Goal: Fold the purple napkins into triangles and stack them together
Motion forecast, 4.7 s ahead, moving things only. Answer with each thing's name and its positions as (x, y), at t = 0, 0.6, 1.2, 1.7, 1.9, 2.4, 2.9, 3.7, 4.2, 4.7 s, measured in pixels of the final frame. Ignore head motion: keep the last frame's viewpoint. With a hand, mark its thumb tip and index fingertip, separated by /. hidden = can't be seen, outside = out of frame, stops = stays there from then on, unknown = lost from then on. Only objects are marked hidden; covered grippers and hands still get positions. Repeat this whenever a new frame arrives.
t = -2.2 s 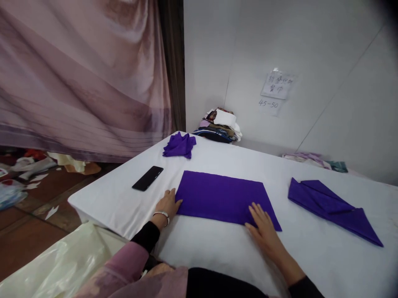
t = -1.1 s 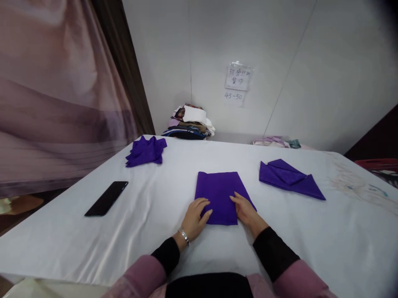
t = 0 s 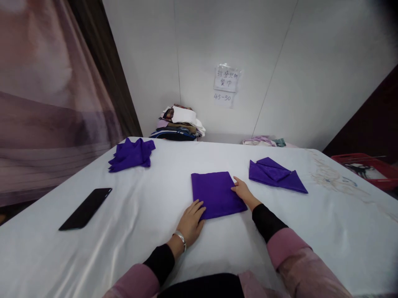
purple cloth napkin: (216, 195) (216, 194) (216, 194) (216, 193) (216, 194) (215, 193) (214, 205) (214, 211) (213, 206) (214, 205)
left hand: (201, 219)/(206, 208) (201, 220)/(205, 218) (200, 220)/(204, 217) (200, 219)/(204, 219) (201, 219)/(204, 218) (196, 219)/(200, 220) (182, 230)/(188, 229) (199, 229)/(201, 212) (199, 228)/(200, 212) (198, 225)/(200, 209)
right hand: (232, 189)/(232, 177) (232, 189)/(230, 178) (246, 204)/(241, 198) (243, 210)/(237, 205) (242, 208)/(236, 207) (244, 211)/(238, 208) (242, 235)/(237, 237) (189, 197)/(188, 186) (189, 202)/(187, 188) (240, 177)/(238, 176)

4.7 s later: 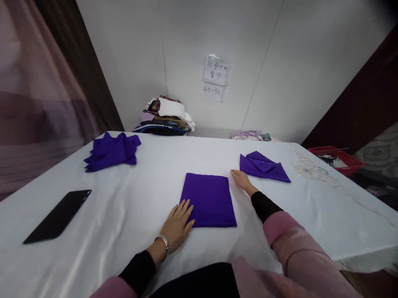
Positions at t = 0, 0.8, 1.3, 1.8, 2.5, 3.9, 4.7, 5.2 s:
purple cloth napkin: (208, 199) (194, 200) (194, 200) (192, 200) (193, 202) (193, 196) stops
left hand: (192, 220)/(194, 205) (160, 202)/(166, 198) (175, 224)/(181, 220) (174, 228)/(179, 225) (178, 192)/(172, 183) (199, 217)/(201, 217) (220, 208)/(220, 205) (222, 205)/(221, 203)
right hand: (231, 172)/(230, 170) (228, 202)/(227, 202) (184, 210)/(176, 205) (160, 200)/(158, 187) (191, 178)/(193, 169) (230, 199)/(225, 197) (229, 206)/(227, 208) (227, 206)/(227, 206)

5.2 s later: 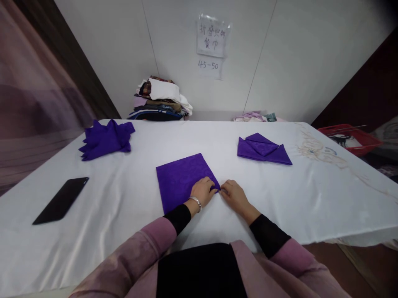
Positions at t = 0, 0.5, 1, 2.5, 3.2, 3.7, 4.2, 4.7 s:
purple cloth napkin: (186, 182) (185, 181) (186, 182) (186, 182) (190, 193) (188, 197) stops
left hand: (215, 188)/(215, 187) (215, 188)/(216, 188) (215, 188)/(216, 190) (215, 196)/(213, 193) (202, 216)/(206, 216) (172, 227)/(168, 207) (161, 229)/(157, 211) (156, 233)/(157, 216)
right hand: (220, 190)/(220, 190) (221, 190)/(221, 191) (221, 188)/(221, 189) (224, 190)/(217, 184) (216, 212)/(209, 216) (192, 183)/(192, 185) (186, 180)/(183, 173) (185, 180)/(182, 172)

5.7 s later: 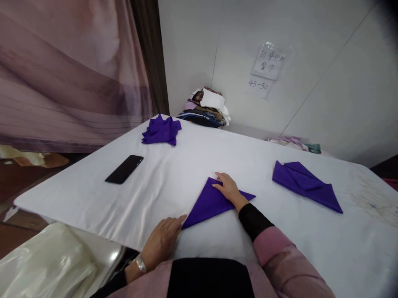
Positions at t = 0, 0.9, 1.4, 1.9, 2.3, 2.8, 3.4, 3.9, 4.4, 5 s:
purple cloth napkin: (214, 201) (220, 195) (221, 195) (220, 195) (221, 195) (214, 198) (214, 203) (217, 199) stops
left hand: (176, 227)/(186, 217) (222, 203)/(215, 185) (222, 203)/(215, 185) (222, 203)/(215, 185) (222, 203)/(214, 185) (208, 203)/(206, 187) (192, 229)/(195, 227) (226, 207)/(222, 190) (221, 201)/(214, 184) (220, 200)/(214, 183)
right hand: (213, 184)/(214, 174) (222, 180)/(220, 171) (241, 169)/(238, 166) (233, 181)/(236, 170) (242, 176)/(244, 168) (213, 195)/(215, 182) (213, 196)/(215, 183) (215, 197)/(214, 184) (213, 199)/(214, 183) (235, 200)/(237, 184)

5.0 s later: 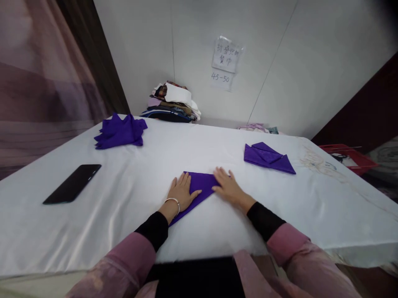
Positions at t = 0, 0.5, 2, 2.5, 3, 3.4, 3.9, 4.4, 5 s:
purple cloth napkin: (196, 189) (191, 192) (202, 182) stops
left hand: (200, 190)/(192, 176) (193, 183)/(190, 176) (183, 179)/(178, 186) (183, 178)/(178, 185) (182, 178)/(179, 185) (182, 178)/(179, 184) (181, 177)/(178, 185) (176, 179)/(174, 183) (213, 190)/(208, 177)
right hand: (214, 187)/(214, 172) (211, 201)/(207, 184) (214, 172)/(216, 164) (216, 173)/(217, 162) (215, 170)/(217, 163) (215, 163)/(217, 161) (216, 166)/(214, 161) (215, 167)/(216, 167) (215, 167)/(217, 170)

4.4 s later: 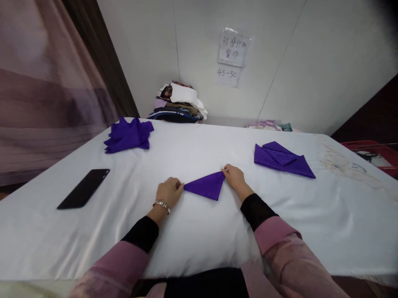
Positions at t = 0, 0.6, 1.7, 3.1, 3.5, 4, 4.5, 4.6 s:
left hand: (182, 184)/(180, 188) (221, 196)/(216, 181) (217, 196)/(212, 180) (187, 194)/(189, 184) (200, 183)/(196, 170) (203, 190)/(198, 174) (183, 190)/(184, 183) (202, 187)/(198, 172)
right hand: (223, 170)/(224, 169) (223, 170)/(225, 173) (210, 179)/(210, 168) stops

